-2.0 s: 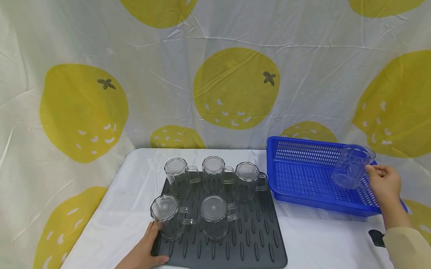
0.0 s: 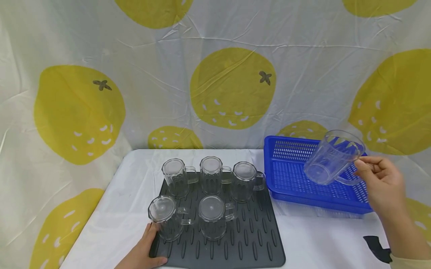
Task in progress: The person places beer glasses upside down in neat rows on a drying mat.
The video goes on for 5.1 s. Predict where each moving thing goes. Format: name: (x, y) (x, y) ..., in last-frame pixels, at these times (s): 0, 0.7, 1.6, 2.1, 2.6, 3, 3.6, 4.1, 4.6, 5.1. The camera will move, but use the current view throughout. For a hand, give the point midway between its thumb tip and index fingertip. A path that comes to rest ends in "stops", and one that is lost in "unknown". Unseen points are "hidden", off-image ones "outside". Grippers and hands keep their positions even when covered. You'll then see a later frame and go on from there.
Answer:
clear beer glass with handle: (333, 158) (317, 161) (287, 177) (274, 183) (268, 186) (267, 187) (270, 187) (269, 190) (268, 195) (263, 212)
right hand: (362, 163) (349, 167) (317, 177) (303, 182) (295, 185) (294, 185) (296, 185) (297, 188) (294, 196) (292, 211)

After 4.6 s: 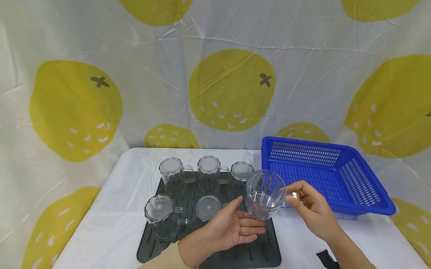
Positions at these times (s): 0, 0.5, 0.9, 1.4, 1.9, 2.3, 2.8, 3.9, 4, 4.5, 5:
clear beer glass with handle: (265, 195) (260, 212) (260, 218) (261, 218) (260, 214) (260, 217) (258, 216) (258, 218) (256, 217) (254, 219) (252, 219)
left hand: (255, 208) (261, 198) (265, 200) (264, 197) (258, 195) (257, 192) (257, 196) (260, 208) (259, 209) (259, 214) (258, 215)
right hand: (291, 196) (289, 211) (290, 218) (290, 214) (293, 193) (291, 193) (288, 195) (283, 205) (282, 206) (277, 210) (276, 214)

